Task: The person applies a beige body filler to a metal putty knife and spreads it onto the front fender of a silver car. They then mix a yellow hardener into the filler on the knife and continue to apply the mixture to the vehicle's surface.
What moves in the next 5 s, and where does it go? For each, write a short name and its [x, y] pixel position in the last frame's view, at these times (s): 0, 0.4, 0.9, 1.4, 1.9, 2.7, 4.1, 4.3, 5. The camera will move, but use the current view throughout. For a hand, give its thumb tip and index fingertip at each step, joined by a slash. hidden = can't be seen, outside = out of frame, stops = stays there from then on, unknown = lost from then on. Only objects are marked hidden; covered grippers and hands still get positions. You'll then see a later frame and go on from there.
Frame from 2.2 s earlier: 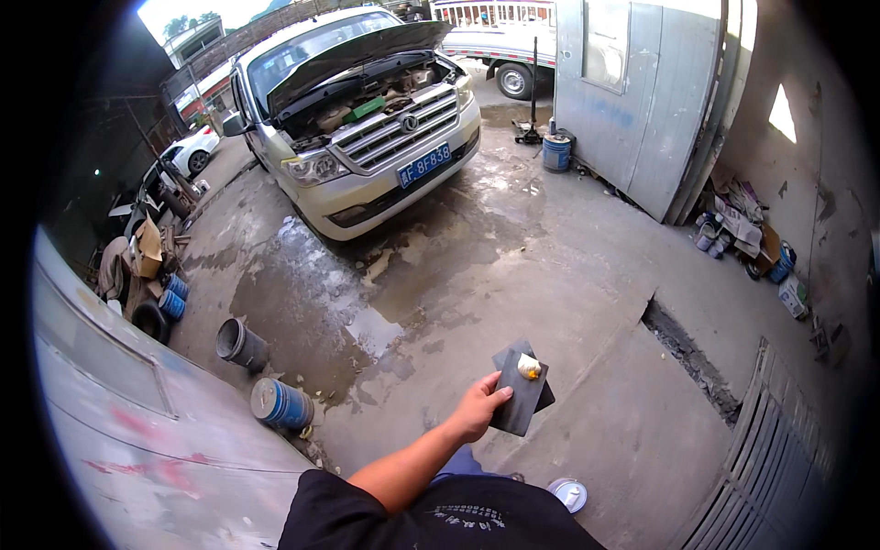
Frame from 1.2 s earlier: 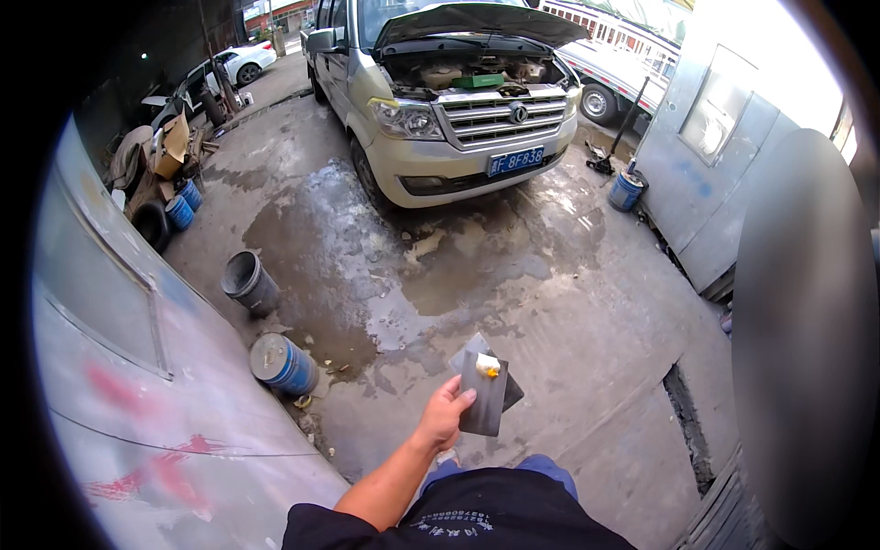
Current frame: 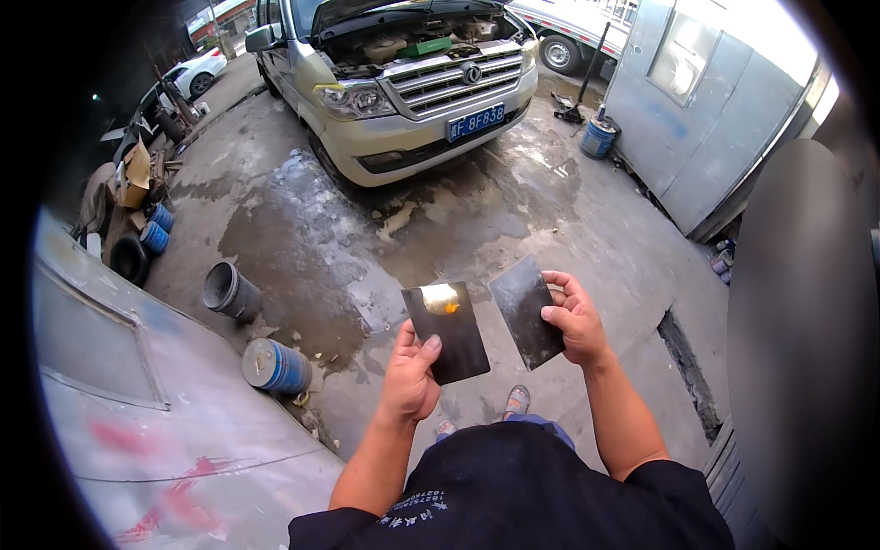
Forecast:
dark metal scraper with filler: [447, 333] [477, 328] [484, 336] [479, 308] [500, 338] [509, 310] [478, 309] [490, 337] [491, 333]
gray steel putty scraper: [529, 312] [515, 338] [530, 304] [514, 304] [532, 300] [543, 354] [517, 299] [525, 291] [544, 304]
left hand: [436, 341]/[432, 308] [475, 347]/[479, 304] [472, 334]/[479, 298] [482, 328]/[477, 277] [479, 361]/[498, 306] [496, 328]/[507, 291] [454, 300]/[484, 287] [452, 312]/[503, 308] [490, 324]/[497, 297]
right hand: [543, 308]/[538, 281] [526, 331]/[521, 299] [552, 332]/[524, 314] [530, 327]/[510, 303] [564, 329]/[534, 318] [554, 351]/[544, 320] [553, 319]/[525, 299] [555, 319]/[530, 307] [562, 295]/[549, 263]

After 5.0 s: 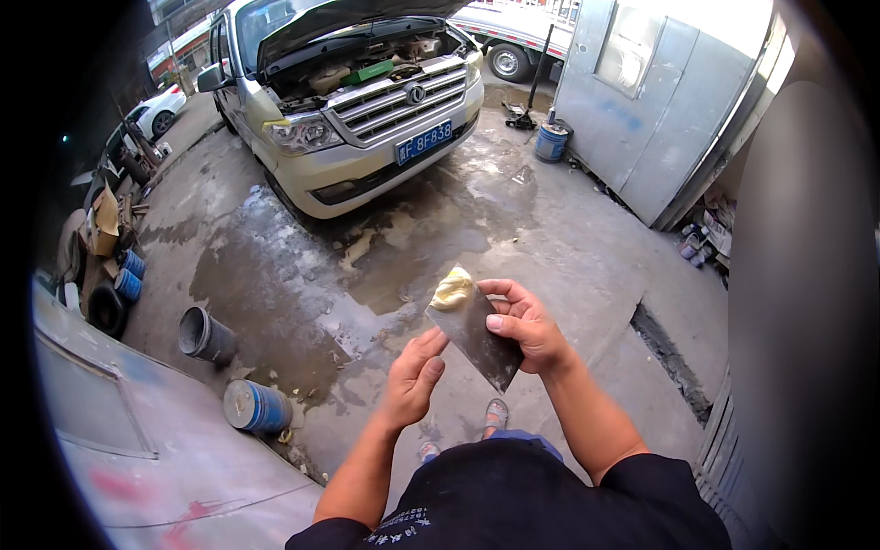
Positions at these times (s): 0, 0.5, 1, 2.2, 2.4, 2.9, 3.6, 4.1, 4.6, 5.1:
dark metal scraper with filler: [429, 363] [431, 360] [402, 332] [418, 381] [434, 374] [402, 331] [396, 331] [421, 375] [408, 348] [413, 346]
gray steel putty scraper: [476, 330] [478, 310] [430, 334] [454, 350] [452, 322] [422, 317] [475, 373] [462, 351] [482, 391] [477, 369]
left hand: [425, 355]/[434, 326] [395, 351]/[435, 336] [386, 334]/[403, 310] [377, 365]/[430, 351] [387, 357]/[436, 340] [382, 338]/[395, 308] [364, 338]/[398, 305] [386, 357]/[434, 344] [388, 349]/[403, 321] [396, 356]/[413, 320]
right hand: [492, 320]/[477, 287] [497, 321]/[470, 306] [464, 349]/[433, 332] [482, 367]/[453, 362] [487, 338]/[456, 325] [458, 347]/[429, 327] [491, 363]/[481, 332] [496, 360]/[476, 346] [496, 377]/[478, 347] [489, 362]/[479, 335]

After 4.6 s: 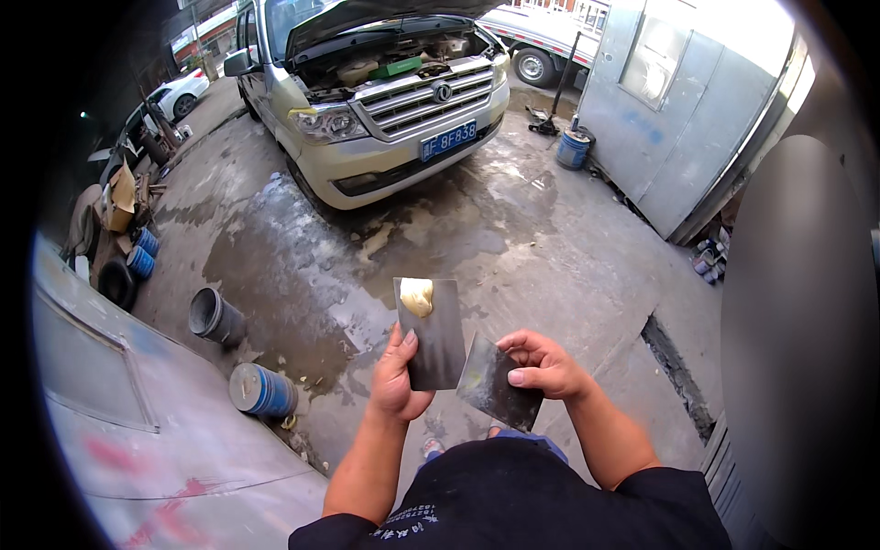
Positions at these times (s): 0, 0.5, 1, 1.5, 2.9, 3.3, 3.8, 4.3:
dark metal scraper with filler: [430, 334] [437, 332] [439, 364] [434, 323] [443, 356] [437, 329] [431, 348] [423, 317]
gray steel putty scraper: [500, 382] [496, 361] [481, 333] [456, 321] [497, 330] [457, 302] [460, 317] [493, 362]
left hand: [411, 334]/[427, 307] [420, 340]/[439, 307] [406, 346]/[452, 334] [417, 331]/[435, 305] [409, 339]/[455, 328] [412, 324]/[435, 302] [396, 329]/[439, 316] [389, 318]/[429, 292]
right hand: [516, 369]/[499, 338] [509, 355]/[500, 327] [513, 355]/[492, 335] [485, 343]/[464, 322] [523, 345]/[507, 324] [482, 333]/[460, 313] [504, 337]/[467, 327] [509, 352]/[501, 324]

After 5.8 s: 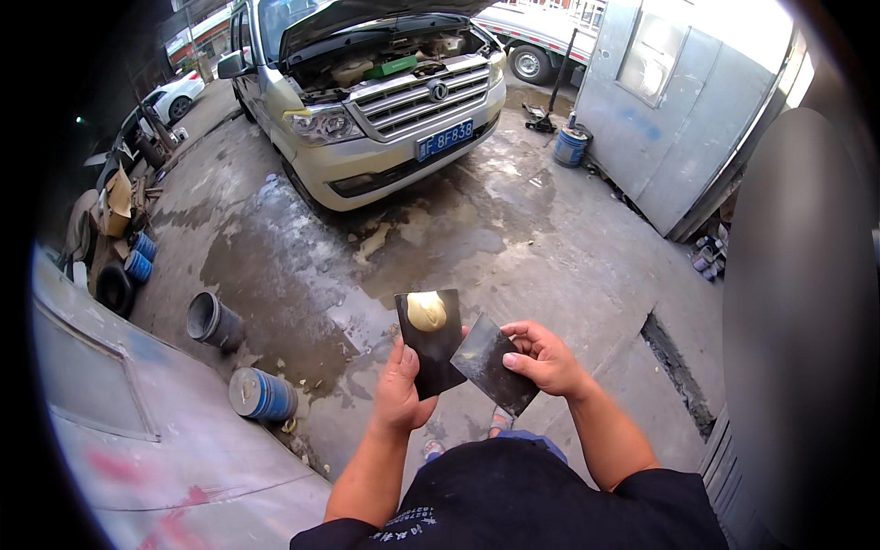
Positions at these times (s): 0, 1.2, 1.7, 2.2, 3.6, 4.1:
dark metal scraper with filler: [432, 342] [431, 331] [438, 367] [437, 333] [431, 368] [427, 338]
gray steel putty scraper: [496, 364] [454, 331] [463, 324] [485, 375] [456, 329] [480, 379]
left hand: [411, 346]/[433, 314] [413, 335]/[429, 308] [402, 346]/[455, 333] [404, 344]/[441, 313] [393, 346]/[443, 335] [397, 343]/[432, 311]
right hand: [510, 356]/[501, 330] [488, 349]/[465, 329] [513, 346]/[475, 341] [501, 366]/[490, 338] [502, 351]/[464, 344] [497, 368]/[487, 338]

